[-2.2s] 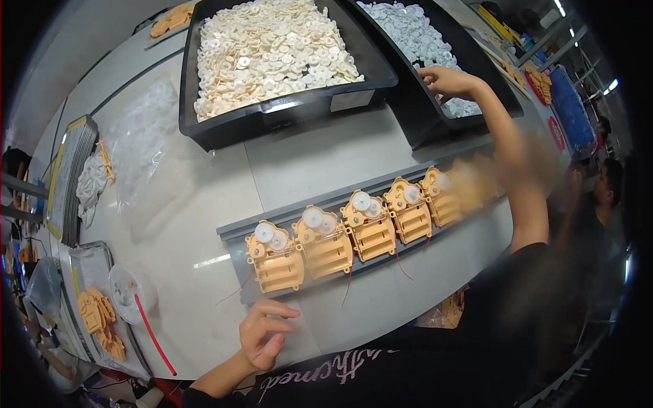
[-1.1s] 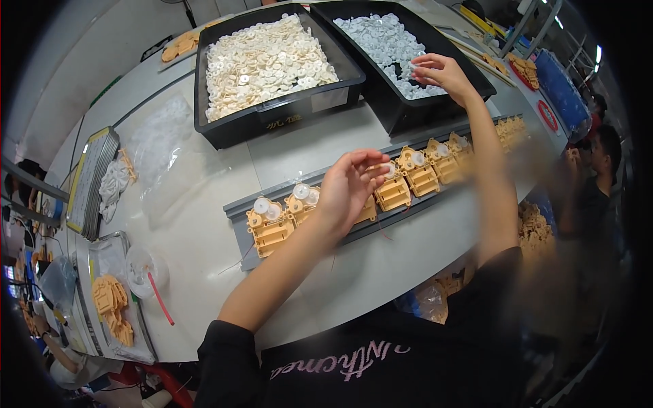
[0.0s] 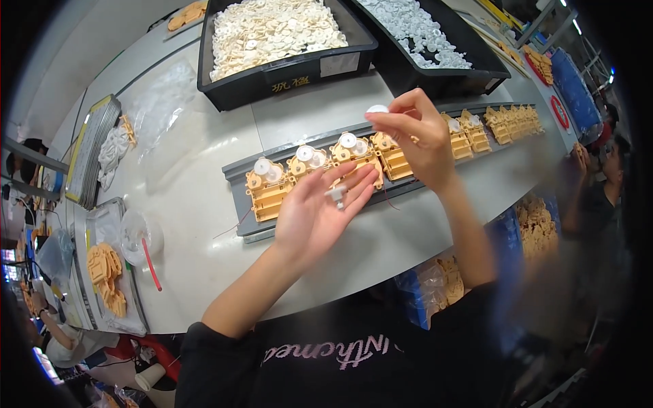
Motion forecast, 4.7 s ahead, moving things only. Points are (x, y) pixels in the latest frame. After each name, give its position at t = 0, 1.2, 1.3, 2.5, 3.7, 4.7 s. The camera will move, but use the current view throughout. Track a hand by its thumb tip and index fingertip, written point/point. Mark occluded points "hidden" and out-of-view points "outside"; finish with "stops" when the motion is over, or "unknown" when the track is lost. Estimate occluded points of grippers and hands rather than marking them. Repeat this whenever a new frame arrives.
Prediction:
pale gray plastic gear: (377, 110) hidden hidden (385, 128) stops
pale gray plastic gear: (337, 194) (308, 226) (305, 226) hidden (425, 133) (417, 125)
left hand: (322, 169)/(355, 162) (283, 203)/(317, 198) (279, 204)/(313, 197) unknown
right hand: (387, 127)/(372, 119) (375, 126)/(379, 121) (374, 124)/(379, 119) (394, 139)/(397, 134) (431, 148)/(431, 140) (431, 135)/(428, 131)

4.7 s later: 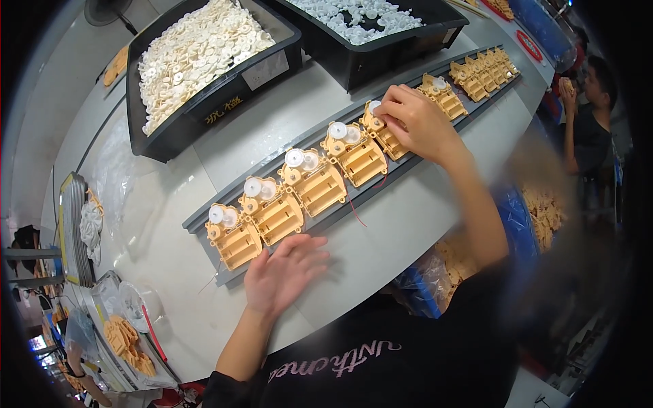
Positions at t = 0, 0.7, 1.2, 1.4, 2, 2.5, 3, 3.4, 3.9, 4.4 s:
pale gray plastic gear: hidden hidden hidden hidden hidden hidden hidden hidden (390, 35) (374, 34)
right hand: (390, 118)/(386, 113) (388, 115)/(380, 111) (397, 115)/(380, 110) (388, 114)/(375, 109) (401, 108)/(376, 101) (350, 45)/(346, 35) (351, 40)/(340, 38) (352, 23)/(348, 18) (397, 24)/(381, 25) (392, 32)/(364, 29)

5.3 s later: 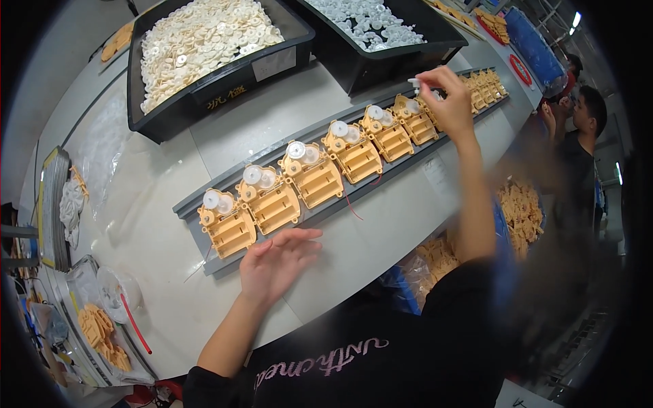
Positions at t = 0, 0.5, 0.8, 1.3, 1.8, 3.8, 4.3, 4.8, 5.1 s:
pale gray plastic gear: (415, 83) (402, 97) (404, 99) (403, 100) (403, 100) (403, 100) (403, 100) (403, 100) hidden
left hand: (267, 240)/(307, 233) (265, 239)/(305, 232) (265, 241)/(306, 233) (264, 238)/(305, 232) (265, 241)/(306, 235) (266, 239)/(304, 231) (267, 238)/(305, 230) (276, 239)/(316, 229) (288, 232)/(332, 221)
right hand: (424, 84)/(421, 77) (413, 103)/(412, 99) (416, 105)/(413, 101) (422, 95)/(415, 89) (358, 50)/(351, 41) (434, 94)/(432, 91) (434, 95)/(430, 91) (429, 53)/(414, 34) (210, 49)/(220, 34)

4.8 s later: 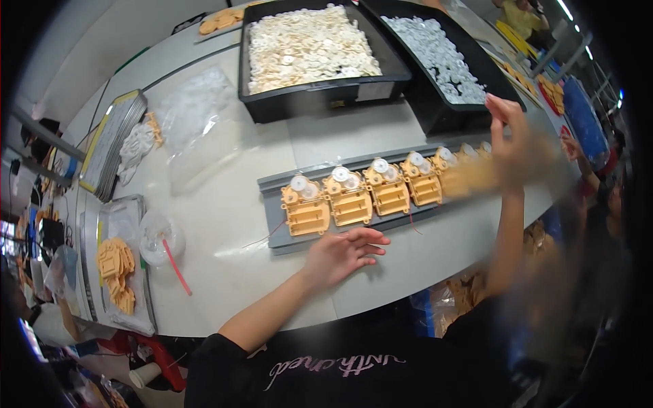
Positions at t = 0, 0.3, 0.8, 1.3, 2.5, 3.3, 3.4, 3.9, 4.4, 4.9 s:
white plastic gear: hidden hidden hidden hidden (305, 227) (288, 218) (288, 218) (289, 218) (287, 219) (299, 228)
white plastic gear: hidden hidden hidden hidden hidden (280, 236) (280, 235) (279, 236) (278, 237) (289, 248)
white plastic gear: hidden hidden hidden hidden hidden (270, 233) (270, 232) (270, 233) (269, 234) (280, 243)
white plastic gear: hidden hidden hidden hidden (291, 242) (270, 243) (271, 242) (272, 243) (270, 245) (280, 254)
white plastic gear: hidden hidden hidden hidden (296, 252) (275, 252) (275, 251) (276, 252) (274, 254) (282, 263)
left hand: (346, 233)/(380, 236) (358, 229)/(395, 232) (360, 226)/(395, 228) (317, 204)/(340, 207) (282, 214)/(303, 199) (260, 219)/(293, 207) (260, 219)/(293, 208) (258, 219)/(292, 208) (254, 220)/(289, 208) (263, 225)/(303, 217)
right hand: (497, 114)/(490, 97) (322, 59)/(329, 49) (287, 68)/(287, 63) (299, 62)/(300, 58) (314, 230)/(285, 219) (307, 183)/(303, 177) (308, 183)/(303, 177) (305, 184)/(301, 178) (309, 187)/(303, 181) (308, 237)/(287, 231)

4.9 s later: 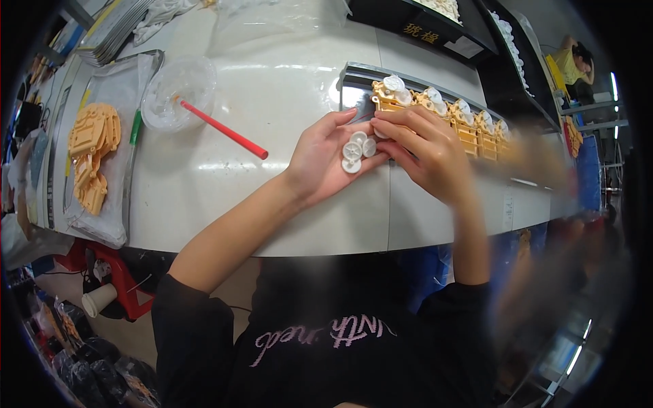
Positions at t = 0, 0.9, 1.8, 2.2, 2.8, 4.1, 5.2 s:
white plastic gear: (381, 131) (429, 95) stops
white plastic gear: (368, 148) hidden (383, 157) (462, 107) stops
white plastic gear: (358, 139) hidden (366, 152) (366, 151) (366, 149) (487, 118) (485, 117)
white plastic gear: (352, 152) hidden (358, 166) (358, 165) (358, 164) hidden (365, 184)
white plastic gear: (351, 164) hidden (358, 180) (358, 179) (358, 178) hidden (361, 198)
right hand: (394, 142)/(380, 125) (438, 103)/(435, 90) (397, 170)/(392, 154) (470, 113)/(470, 105) (471, 120)/(469, 108) (492, 123)/(494, 120) (490, 123)/(491, 116)

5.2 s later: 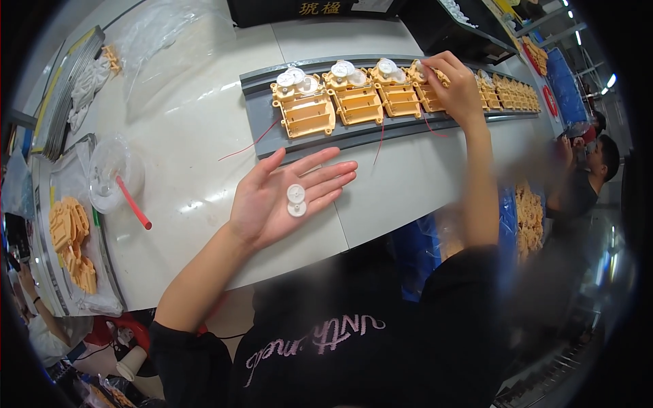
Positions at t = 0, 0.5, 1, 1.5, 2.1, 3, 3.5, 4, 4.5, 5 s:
white plastic gear: (296, 193) (297, 192) (297, 192) (298, 191) (302, 193) (450, 70) stops
right hand: (429, 71)/(428, 63) (430, 71)/(427, 63) (431, 77)/(426, 69) (437, 83)/(432, 66) (321, 203)/(313, 192) (456, 77)/(454, 68) (456, 76)/(454, 67) (455, 77)/(454, 70) (463, 84)/(459, 70) (304, 218)/(293, 200)

